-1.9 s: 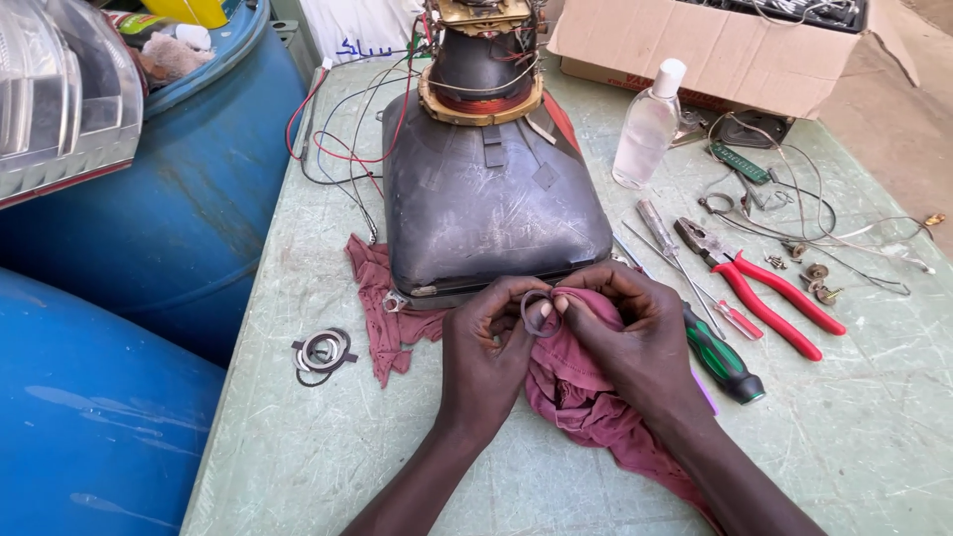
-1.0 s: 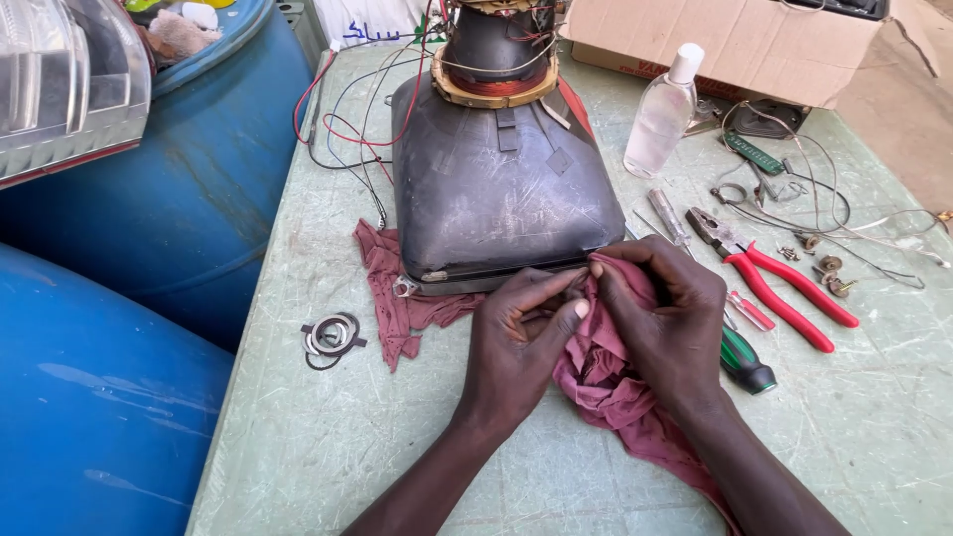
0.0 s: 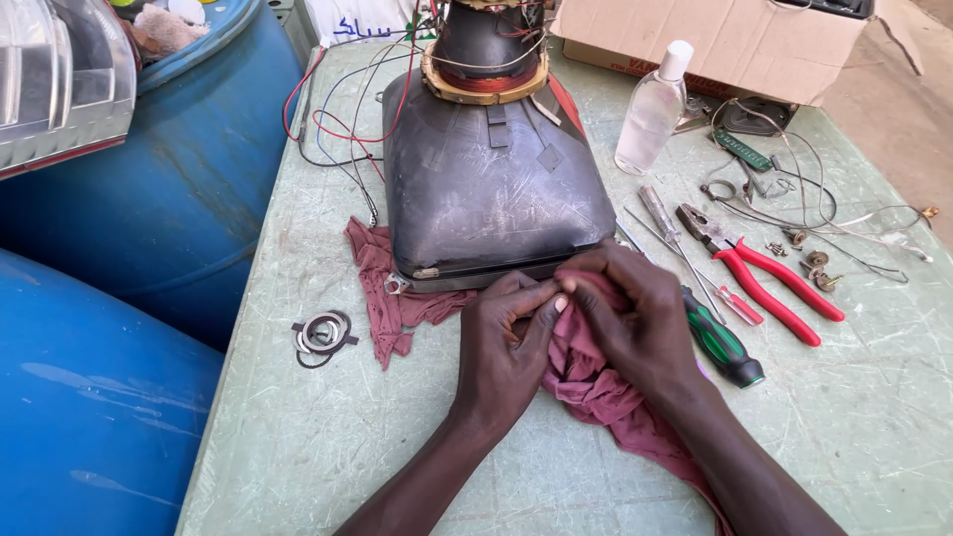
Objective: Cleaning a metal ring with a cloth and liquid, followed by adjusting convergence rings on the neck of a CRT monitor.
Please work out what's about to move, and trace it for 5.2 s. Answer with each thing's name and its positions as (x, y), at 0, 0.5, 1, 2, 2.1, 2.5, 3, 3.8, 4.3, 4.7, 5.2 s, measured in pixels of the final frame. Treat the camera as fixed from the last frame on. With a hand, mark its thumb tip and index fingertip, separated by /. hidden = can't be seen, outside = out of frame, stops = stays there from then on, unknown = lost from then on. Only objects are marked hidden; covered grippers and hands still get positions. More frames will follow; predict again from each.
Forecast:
dark ring with tabs: (563, 292) (555, 272) (557, 279) (558, 284) (557, 285) (551, 295) (547, 277) (563, 282) (543, 275) (539, 274) (538, 265)
left hand: (563, 301)/(578, 276) (549, 292)/(553, 256) (547, 289)/(554, 271) (554, 296)/(558, 280) (552, 295)/(558, 280) (547, 300)/(553, 291) (540, 287)/(540, 272) (562, 289)/(572, 266) (543, 280)/(553, 270) (546, 282)/(546, 264) (536, 274)/(539, 261)
right hand: (564, 277)/(556, 276) (582, 261)/(573, 251) (574, 272)/(573, 258) (569, 275)/(562, 268) (567, 277)/(558, 273) (554, 287)/(544, 284) (586, 263)/(577, 257) (570, 276)/(560, 272) (561, 285)/(556, 277) (554, 296)/(550, 291) (566, 298)/(558, 296)

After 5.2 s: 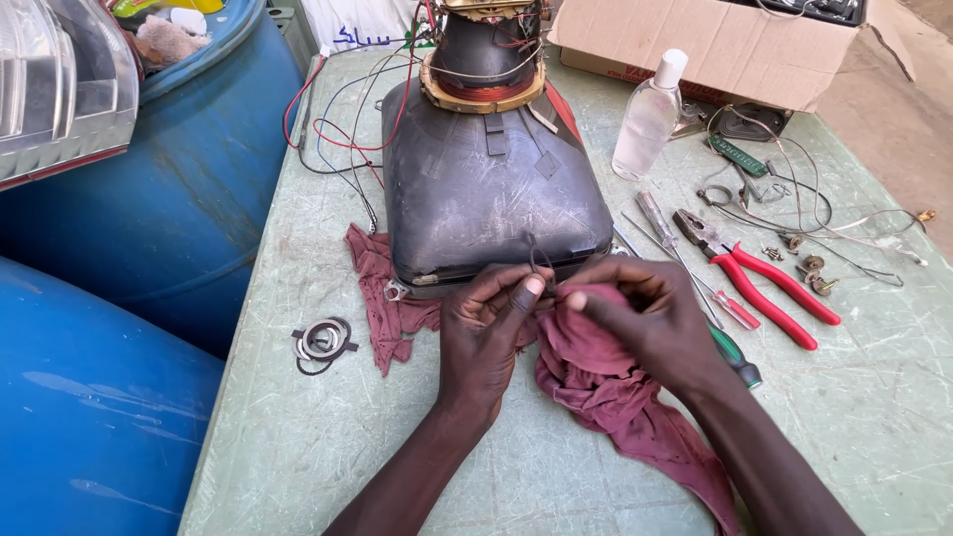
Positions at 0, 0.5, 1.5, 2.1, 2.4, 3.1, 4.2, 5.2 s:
dark ring with tabs: (541, 270) (548, 279) (544, 280) (538, 290) (551, 297) (545, 308) (309, 346) (329, 353)
maroon cleaning cloth: (605, 384) (608, 363) (592, 376) (589, 377) (586, 386) (590, 384) (588, 433) (618, 442)
left hand: (539, 279)/(541, 266) (526, 281)/(541, 289) (539, 297)/(541, 295) (542, 294)/(549, 277) (550, 301)/(574, 295) (546, 298)/(574, 298) (316, 331)/(316, 306) (574, 428)/(599, 395)
right hand: (568, 303)/(560, 301) (610, 260)/(604, 245) (570, 284)/(559, 268) (557, 287)/(557, 274) (558, 292)/(555, 286) (575, 281)/(564, 278) (569, 316)/(579, 345) (587, 501)/(577, 420)

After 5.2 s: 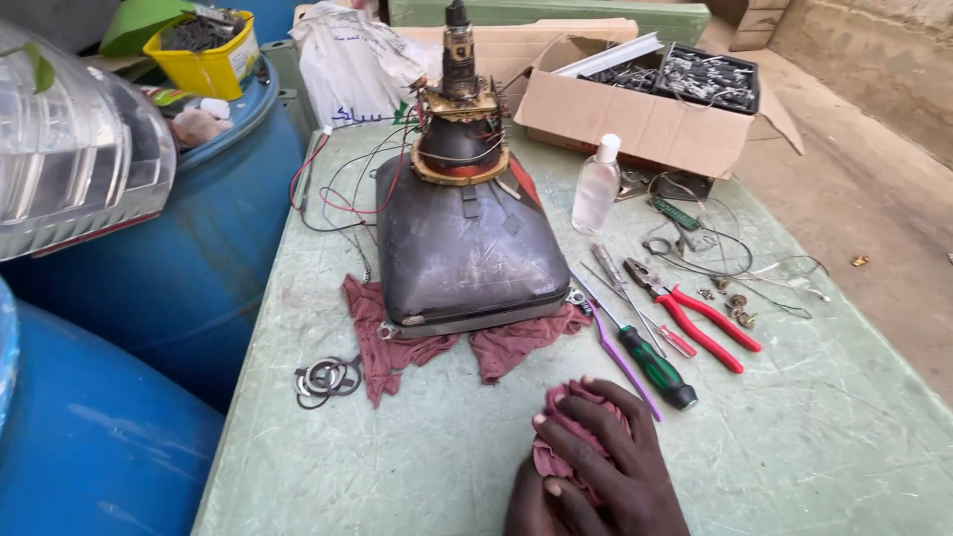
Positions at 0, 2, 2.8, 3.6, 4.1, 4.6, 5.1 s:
maroon cleaning cloth: (575, 432) (602, 398) (807, 354) (785, 346) stops
right hand: (554, 484)/(545, 421) (618, 381)/(594, 356) (789, 333)/(780, 320) (553, 249)/(568, 195) (547, 233)/(548, 199) (551, 228)/(559, 192) (561, 237)/(562, 202)

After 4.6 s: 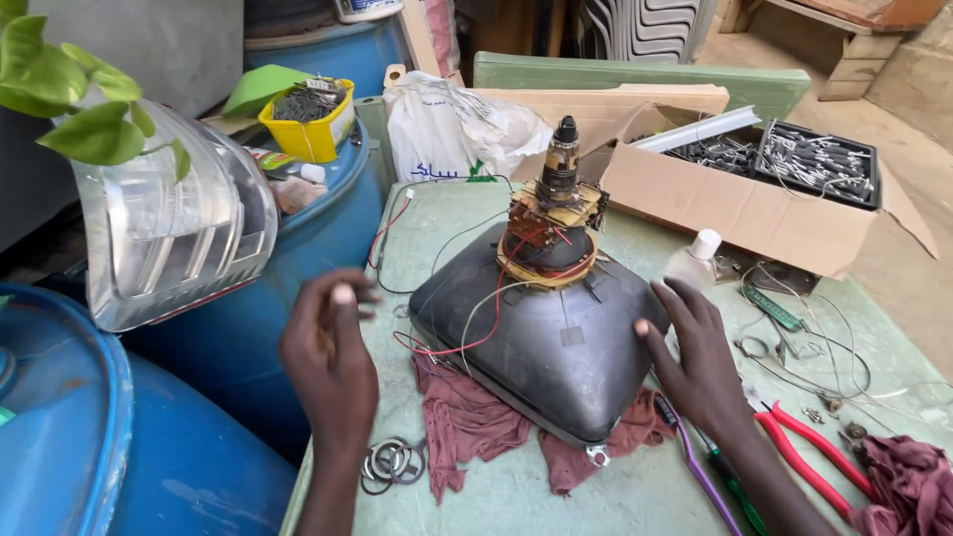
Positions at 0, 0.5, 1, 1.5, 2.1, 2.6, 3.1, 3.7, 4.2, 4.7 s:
CRT picture tube: (539, 328) (538, 325) (538, 321) (543, 303) (532, 305) (531, 307) (530, 307) (531, 312) stops
left hand: (351, 293)/(379, 296) (413, 298)/(404, 338) (412, 300)/(406, 329) (538, 208)/(551, 195) (527, 207)/(537, 173) (526, 214)/(530, 170) (526, 209)/(537, 207) (531, 208)/(533, 169) (533, 209)/(541, 174) (525, 207)/(540, 183)
right hand: (639, 330)/(648, 288) (649, 340)/(649, 297) (647, 312)/(641, 278) (567, 213)/(564, 199) (563, 208)/(560, 206) (556, 202)/(559, 209) (564, 212)/(554, 203) (577, 203)/(573, 198) stops

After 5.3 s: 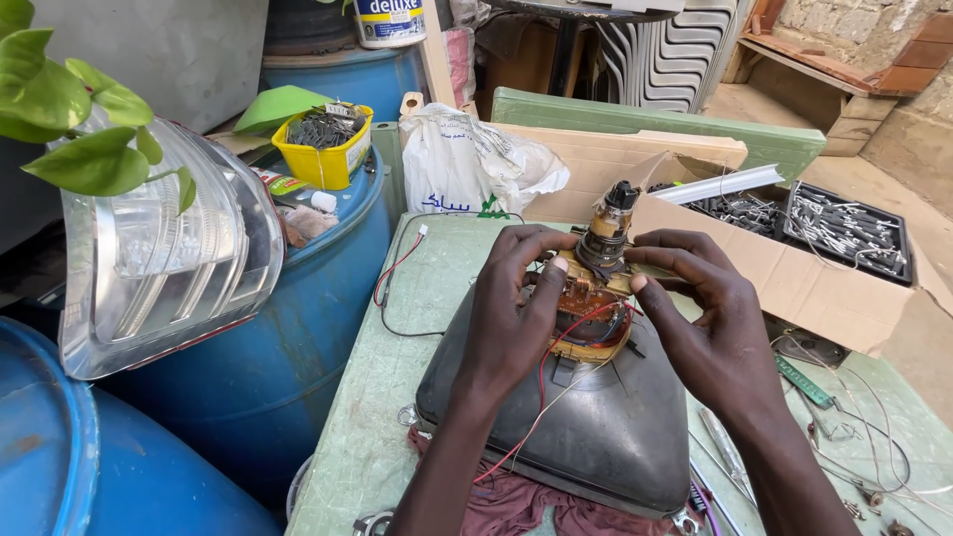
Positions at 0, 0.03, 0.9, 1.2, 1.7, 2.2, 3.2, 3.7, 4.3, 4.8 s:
left hand: (557, 262)/(579, 241) (557, 263)/(580, 241) (583, 264)/(583, 246) (580, 259)/(594, 262) (585, 261)/(585, 285) (577, 256)/(601, 275) (584, 260)/(610, 277) (588, 260)/(614, 281) (567, 253)/(603, 273) (589, 261)/(614, 277)
right hand: (633, 276)/(619, 255) (632, 276)/(619, 256) (646, 290)/(616, 261) (650, 297)/(615, 269) (653, 293)/(611, 274) (660, 287)/(619, 276) (652, 286)/(622, 266) (647, 292)/(622, 268) (659, 293)/(622, 265) (648, 294)/(622, 264)

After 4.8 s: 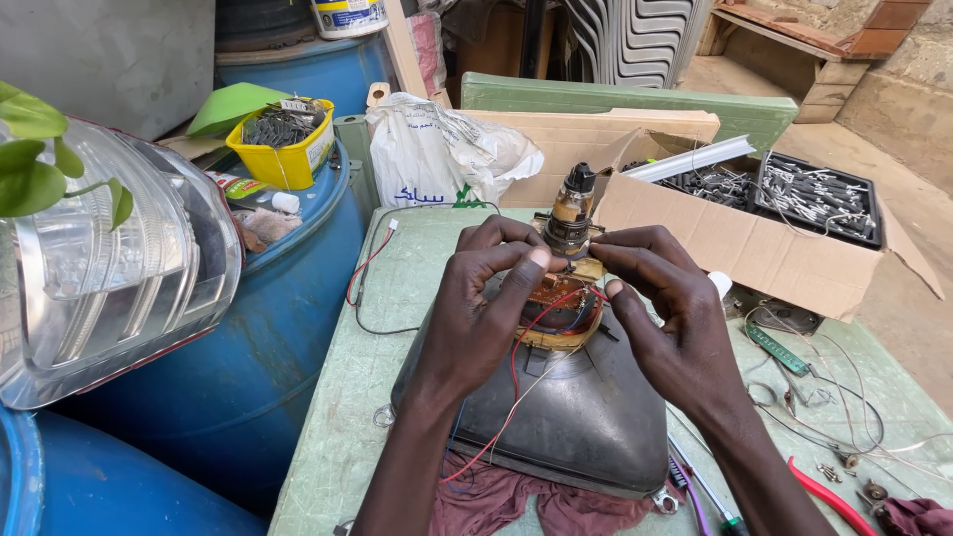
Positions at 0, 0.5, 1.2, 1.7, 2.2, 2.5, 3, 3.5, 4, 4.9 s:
CRT picture tube: (543, 378) (535, 383) (523, 384) (515, 404) (525, 405) stops
left hand: (544, 252)/(574, 266) (491, 247)/(519, 231) (488, 248)/(504, 235) (482, 251)/(496, 241) (513, 269)/(532, 251) (519, 270)/(532, 255) (532, 267)/(539, 233) (536, 265)/(549, 225) (534, 266)/(544, 233) (534, 267)/(546, 237)
right hand: (611, 282)/(585, 252) (554, 315)/(599, 235) (538, 301)/(568, 239) (575, 310)/(584, 211) (594, 309)/(570, 211) (595, 306)/(568, 200) (692, 325)/(687, 278) (607, 266)/(585, 261) (615, 237)/(605, 256) (614, 247)/(609, 265)

